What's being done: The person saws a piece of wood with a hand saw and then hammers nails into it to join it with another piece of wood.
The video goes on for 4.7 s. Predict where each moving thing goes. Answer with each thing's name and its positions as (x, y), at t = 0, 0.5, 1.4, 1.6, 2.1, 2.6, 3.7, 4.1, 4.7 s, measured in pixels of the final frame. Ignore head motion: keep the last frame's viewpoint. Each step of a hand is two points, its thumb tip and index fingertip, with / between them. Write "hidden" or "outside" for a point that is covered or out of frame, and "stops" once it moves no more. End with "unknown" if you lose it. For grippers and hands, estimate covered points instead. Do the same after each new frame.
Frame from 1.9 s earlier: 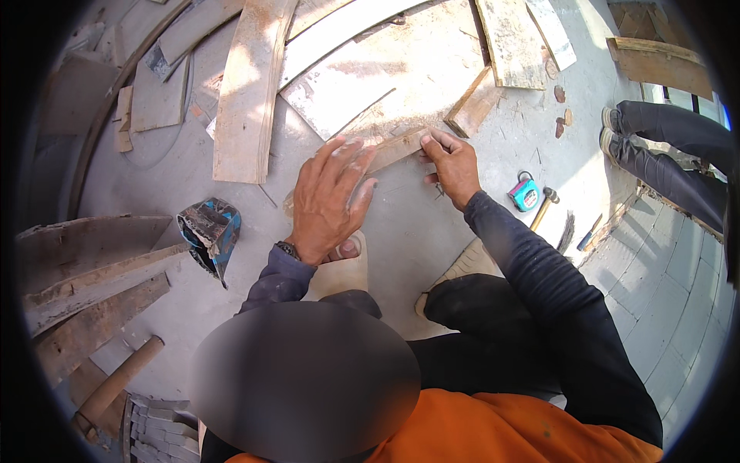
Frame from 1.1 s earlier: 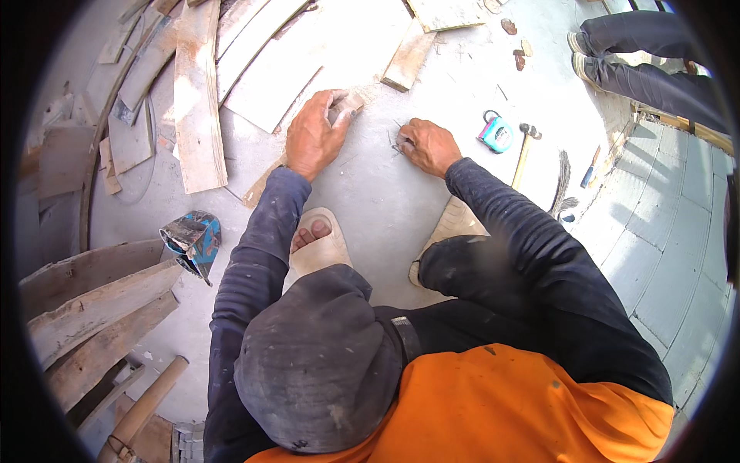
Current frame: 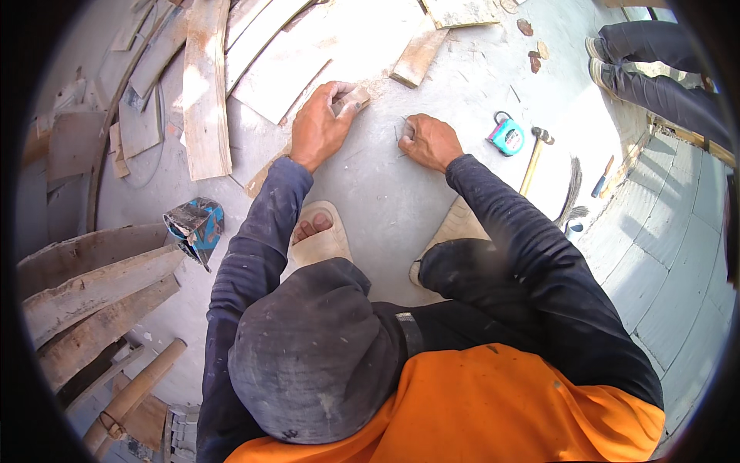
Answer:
wooden-handled hammer: (535, 156) (535, 156) (535, 156) (535, 156) (535, 156) (535, 156) (535, 156) (528, 173) (477, 92)
small steel nail: (407, 124) (394, 118) (366, 107) (369, 104) (370, 104) (364, 98) hidden hidden hidden
right hand: (407, 136)/(411, 131) (382, 111)/(378, 108) (373, 104)/(376, 101) (373, 103)/(378, 101) (379, 103)/(383, 98) (370, 96)/(377, 91) (467, 74)/(478, 72) (519, 189)/(533, 193) (511, 149)/(514, 157)

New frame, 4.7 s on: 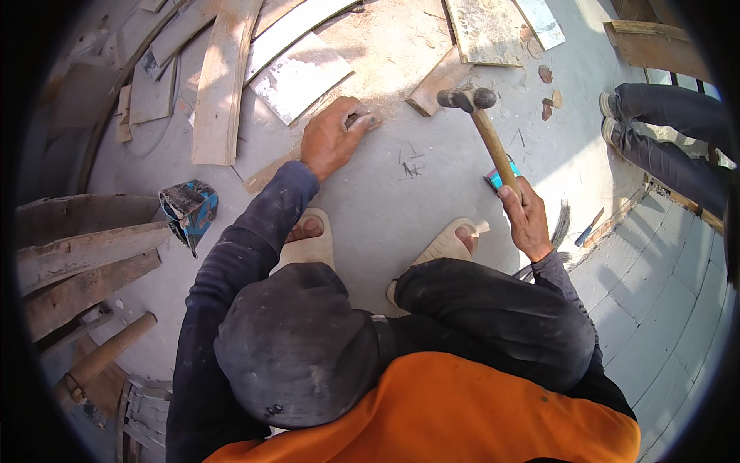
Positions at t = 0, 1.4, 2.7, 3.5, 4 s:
wooden-handled hammer: (487, 133) (427, 130) (421, 138) (421, 139) (430, 143)
right hand: (507, 193)/(509, 199) (458, 175)/(473, 178) (455, 175)/(474, 179) (453, 173)/(472, 180) (456, 191)/(473, 199)

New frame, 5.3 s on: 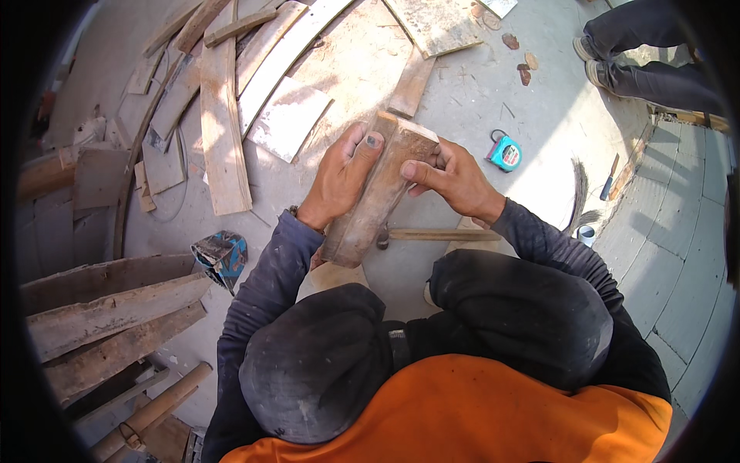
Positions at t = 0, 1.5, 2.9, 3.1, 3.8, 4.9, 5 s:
doubled wooden plank piece: (379, 188) (310, 168) (315, 173) (318, 171) (314, 173) stops
wooden-handled hammer: (434, 234) (434, 234) (425, 230) (430, 224) (356, 163) (359, 172) (358, 174)
small steel nail: hidden (490, 99) (302, 178) (306, 177) (305, 178) hidden hidden
left hand: (380, 139)/(380, 129) (296, 219)/(277, 203) (300, 176)/(301, 168) (303, 178)/(306, 172) (306, 182)/(306, 172) (310, 183)/(307, 173) (312, 182)/(305, 172)
right hand: (405, 166)/(398, 143) (497, 108)/(501, 108) (451, 232)/(450, 210) (464, 232)/(466, 215) (398, 197)/(409, 185) (393, 193)/(407, 180) (399, 192)/(416, 179)

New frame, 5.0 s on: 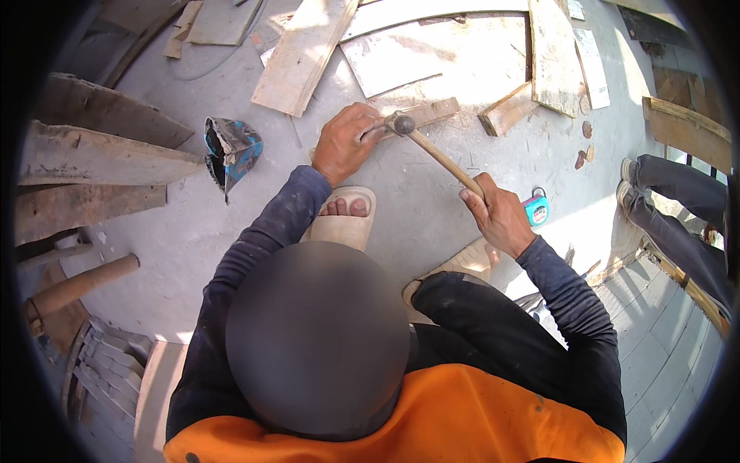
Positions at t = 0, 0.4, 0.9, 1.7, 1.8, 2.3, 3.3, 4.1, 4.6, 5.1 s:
wooden-handled hammer: (435, 153) (470, 148) (468, 155) (471, 163) (439, 148) (413, 101) (463, 103) (441, 136) (432, 151) (443, 134)
left hand: (381, 131)/(381, 118) (365, 154)/(354, 133) (368, 159)/(357, 138) (371, 148)/(354, 134) stops
right hand: (467, 194)/(480, 191) (490, 193)/(503, 194) (489, 196)/(499, 195) (474, 192)/(487, 184) (471, 186)/(489, 183) (471, 148)/(485, 138) (487, 171)/(499, 165) (478, 171)/(496, 175) (469, 185)/(485, 184) (468, 175)/(481, 173)

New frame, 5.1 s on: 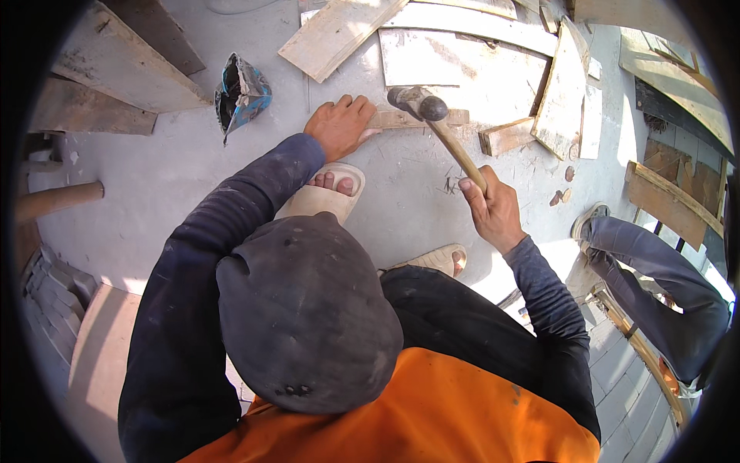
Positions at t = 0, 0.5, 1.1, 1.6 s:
doubled wooden plank piece: (395, 119) (397, 117) (380, 101) (399, 108)
wooden-handled hammer: (449, 139) (423, 213) (427, 231) (427, 231)
left hand: (376, 130)/(363, 112) (370, 131)/(364, 106) (315, 114)/(311, 94) (336, 122)/(331, 102)
right hand: (462, 182)/(471, 184) (443, 234)/(457, 232) (462, 183)/(464, 177) (461, 181)/(464, 174)

